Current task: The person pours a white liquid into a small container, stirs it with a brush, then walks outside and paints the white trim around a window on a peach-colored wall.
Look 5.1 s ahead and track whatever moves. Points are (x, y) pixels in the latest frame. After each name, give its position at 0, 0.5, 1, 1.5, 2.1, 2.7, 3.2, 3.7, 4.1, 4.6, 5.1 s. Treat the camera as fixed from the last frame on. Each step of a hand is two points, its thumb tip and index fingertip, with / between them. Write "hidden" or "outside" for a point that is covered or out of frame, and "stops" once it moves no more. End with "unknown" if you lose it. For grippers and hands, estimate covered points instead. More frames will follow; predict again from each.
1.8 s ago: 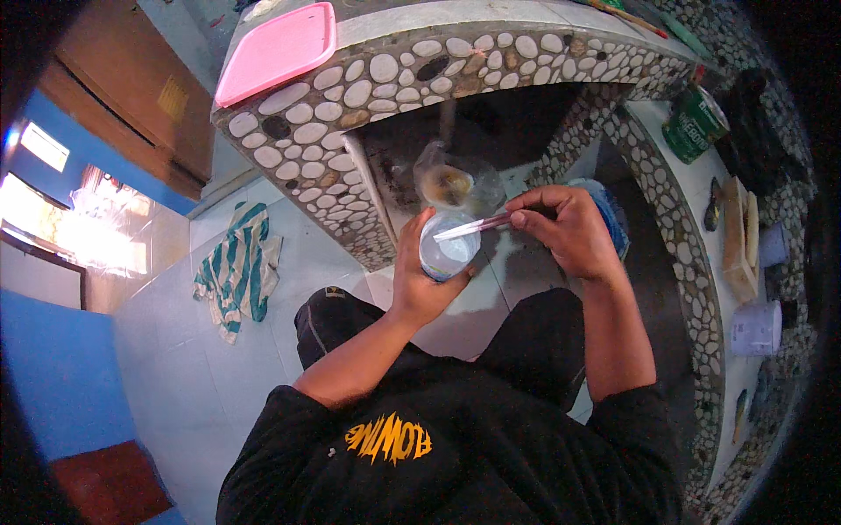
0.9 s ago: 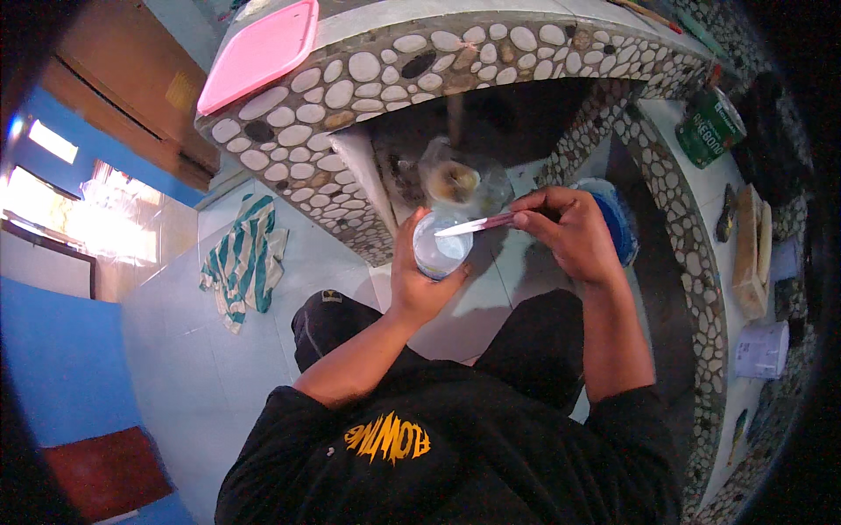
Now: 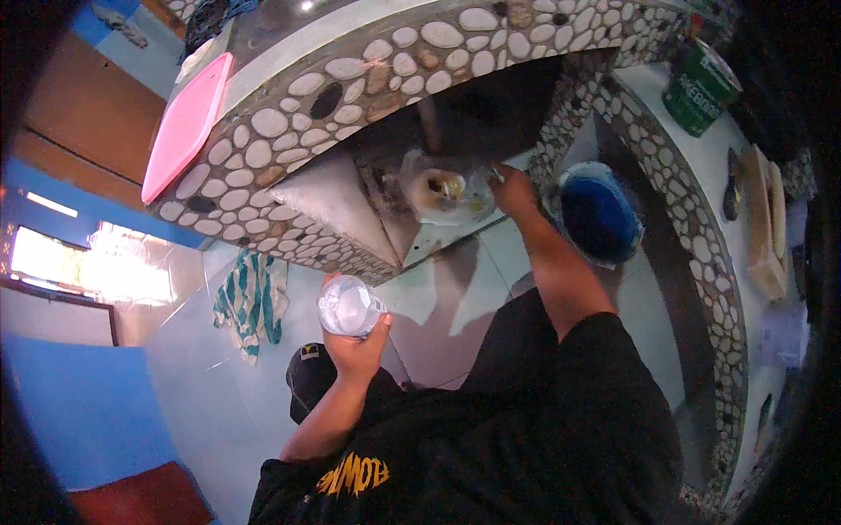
clear plastic cup of white paint: (350, 307) (384, 260) (432, 235) (448, 252) (35, 252) (55, 371) (49, 369) (54, 378) (56, 369) (55, 320) (56, 307)
small knife with reddish handle: (495, 175) (583, 263) (606, 335) (606, 335) (606, 335) (606, 335) hidden hidden hidden hidden hidden
paintbrush with red-tipped wooden handle: (763, 417) (763, 417) (763, 417) (752, 425) (666, 397) (591, 410) (519, 414) (163, 235) (97, 274) (172, 226) (101, 212)
left hand: (387, 317)/(339, 282) (412, 275)/(380, 231) (459, 260)/(435, 198) (475, 287)/(451, 206) (46, 398)/(92, 98) (64, 377)/(50, 342) (53, 368)/(43, 348) (54, 366)/(54, 373) (56, 355)/(56, 365) (55, 309)/(56, 319) (58, 295)/(57, 309)
right hand: (488, 181)/(493, 164) (591, 272)/(600, 257) unknown

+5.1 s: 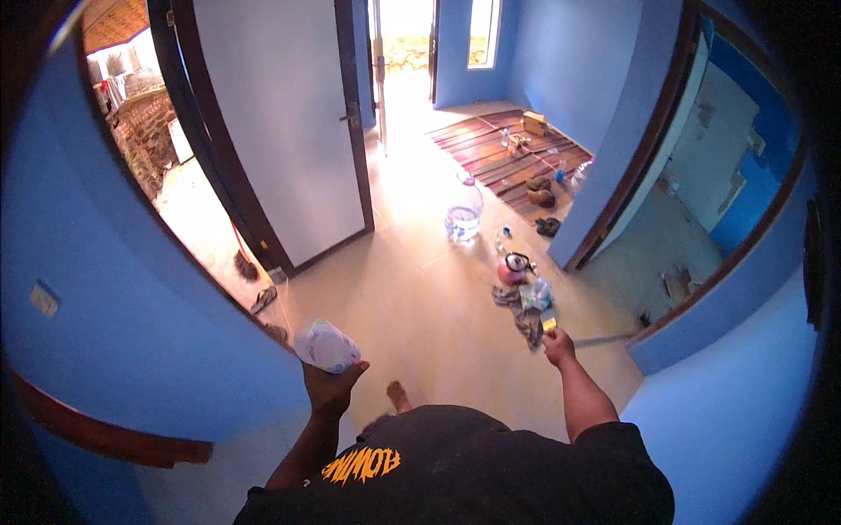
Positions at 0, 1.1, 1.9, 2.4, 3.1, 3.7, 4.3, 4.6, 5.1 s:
clear plastic cup of white paint: (327, 348) (373, 132) (379, 100) (393, 77) (398, 63) (386, 55) (377, 50) (376, 46) (389, 45)
paintbrush with red-tipped wooden handle: (549, 324) (502, 166) (466, 112) (449, 89) (437, 81) (431, 76) (435, 91) (415, 76) (425, 84)
left hand: (362, 363)/(321, 336) (393, 135)/(368, 130) (392, 102)/(375, 97) (404, 79)/(393, 75) (407, 64)/(398, 63) (393, 55)/(386, 54) (382, 51)/(376, 48) (382, 48)/(376, 45) (393, 46)/(391, 44)
right hand: (541, 337)/(544, 336) (498, 173)/(501, 175) (487, 169)/(491, 172) (448, 93)/(451, 95) (474, 116)/(479, 118) (431, 79)/(432, 79) (432, 92)/(435, 94) (413, 76)/(415, 79) (419, 84)/(421, 86)

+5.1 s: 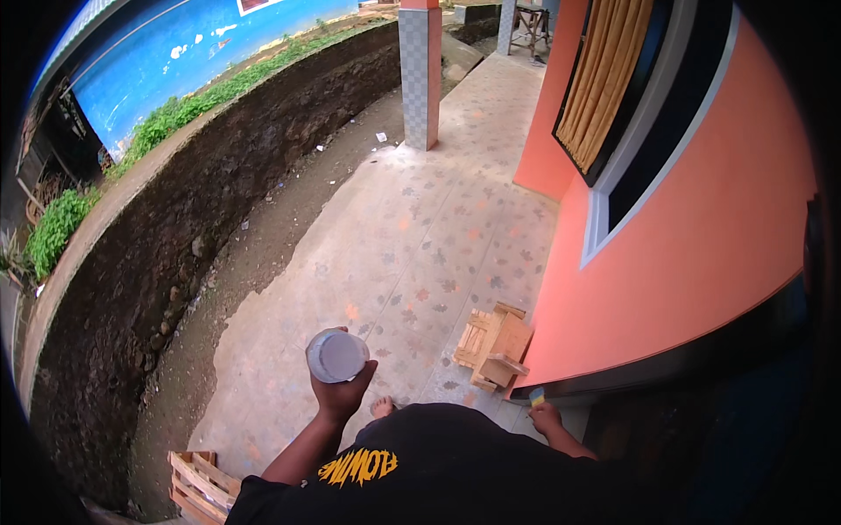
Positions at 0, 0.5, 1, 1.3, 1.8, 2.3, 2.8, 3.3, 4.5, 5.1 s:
clear plastic cup of white paint: (336, 356) (410, 325) (474, 372) (464, 384) (529, 412) (562, 397) (569, 425) (536, 475) (265, 476) (219, 463)
paintbrush with red-tipped wooden handle: (537, 400) (497, 426) (473, 492) outside (436, 524) (413, 523) (342, 487) (343, 496) (148, 437) (140, 455)
left hand: (370, 365)/(338, 335) (425, 353)/(415, 305) (477, 412)/(487, 363) (472, 419)/(484, 382) (521, 447)/(543, 409) (539, 424)/(576, 405) (536, 441)/(578, 440) (500, 480)/(549, 494) (245, 446)/(257, 487) (217, 436)/(218, 487)
right hand: (524, 415)/(529, 413) (484, 437)/(491, 435) outside (445, 520)/(447, 524) (409, 519)/(418, 522) (410, 509)/(409, 514) (347, 473)/(340, 473) (354, 481)/(346, 486) (128, 422)/(139, 434) (152, 452)/(147, 459)

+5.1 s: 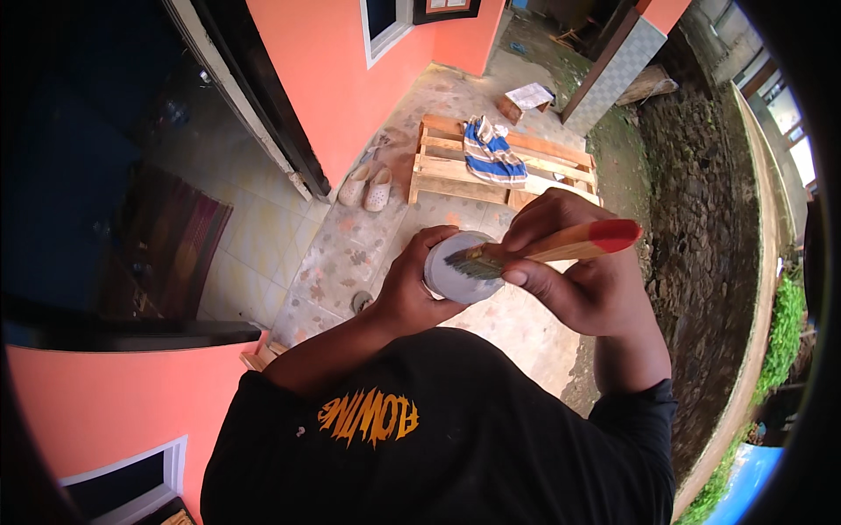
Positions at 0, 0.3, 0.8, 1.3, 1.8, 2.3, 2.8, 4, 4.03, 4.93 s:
clear plastic cup of white paint: (461, 268) (448, 281) (456, 278) (464, 268) (468, 258) (475, 248) (477, 258) (489, 243) (489, 244) (486, 237)
paintbrush with red-tipped wooden handle: (532, 249) (479, 279) (504, 266) (509, 241) (528, 199) (538, 194) (510, 228) (549, 230) (548, 235) (544, 213)
left hand: (475, 302)/(454, 233) (473, 308)/(454, 243) (476, 305)/(453, 239) (478, 297)/(452, 228) (482, 289)/(460, 221) (489, 283)/(466, 214) (490, 285)/(469, 216) (505, 281)/(480, 201) (505, 281)/(479, 202) (501, 272)/(474, 196)
right hand: (505, 272)/(516, 250) (465, 293)/(464, 270) (475, 294)/(487, 266) (491, 266)/(501, 249) (526, 190)/(528, 178) (543, 179)/(540, 170) (499, 253)/(505, 236) (535, 240)/(533, 223) (535, 242)/(533, 223) (526, 231)/(534, 210)

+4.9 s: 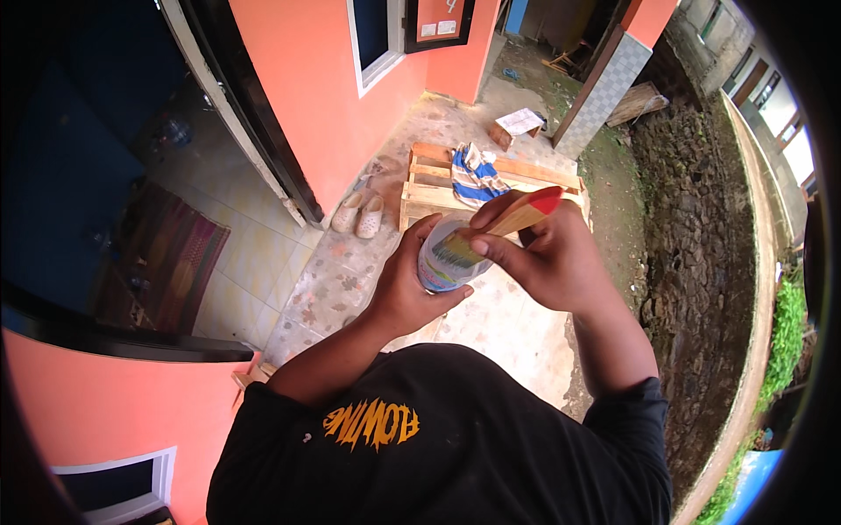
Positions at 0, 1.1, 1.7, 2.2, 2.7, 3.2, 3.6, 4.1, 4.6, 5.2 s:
clear plastic cup of white paint: (451, 257) (362, 161) (299, 106) (287, 64) (291, 51) (295, 55) (303, 52) stops
paintbrush with red-tipped wooden handle: (493, 230) (398, 104) (334, 49) outside outside outside outside outside outside outside
left hand: (466, 292)/(438, 218) (375, 187)/(348, 133) (315, 120)/(299, 93) (313, 70)/(282, 55) (318, 56)/(280, 47) (322, 60)/(284, 49) (329, 58)/(293, 45) stops
right hand: (474, 247)/(484, 227) (410, 85)/(408, 87) (346, 38)/(345, 38) outside outside outside outside outside outside outside

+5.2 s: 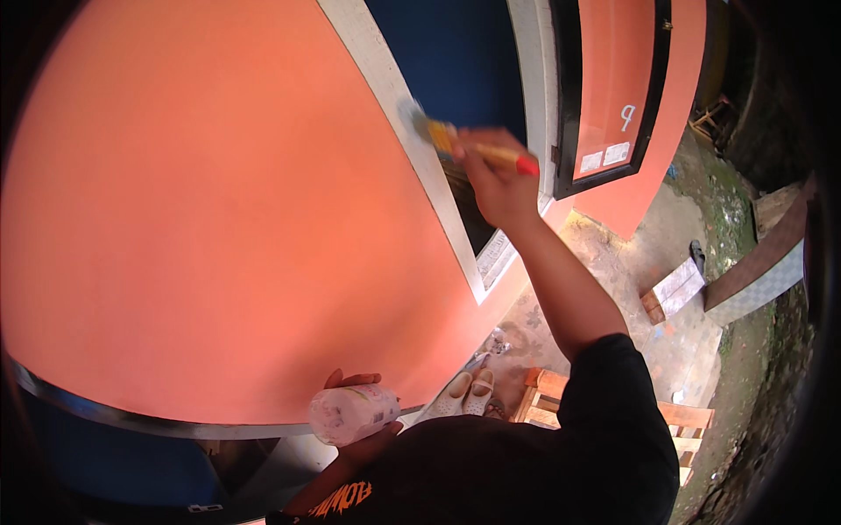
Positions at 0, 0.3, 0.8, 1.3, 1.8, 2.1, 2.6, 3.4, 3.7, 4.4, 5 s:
clear plastic cup of white paint: (353, 412) (355, 411) (353, 409) (356, 402) (354, 404) (357, 401) (350, 407) (408, 367) (449, 377) (444, 376) (447, 354)
paintbrush with red-tipped wooden handle: (463, 144) (488, 182) (445, 85) (468, 148) (447, 98) (494, 210) outside (539, 205) (431, 416) (416, 381) (431, 358)
left hand: (401, 427)/(335, 373) (402, 426)/(338, 371) (400, 425)/(335, 370) (401, 416)/(340, 364) (400, 415)/(337, 365) (403, 416)/(343, 363) (396, 418)/(335, 369) (446, 395)/(391, 336) (472, 406)/(421, 341) (465, 403)/(413, 341) (469, 385)/(411, 321)
right hand: (457, 148)/(459, 137) (487, 185)/(483, 177) (434, 93)/(437, 82) (461, 148)/(460, 144) (438, 104)/(442, 96) (490, 210)/(488, 205) outside (568, 192)/(552, 167) (427, 444)/(425, 415) (409, 391)/(409, 374) (424, 374)/(425, 359)

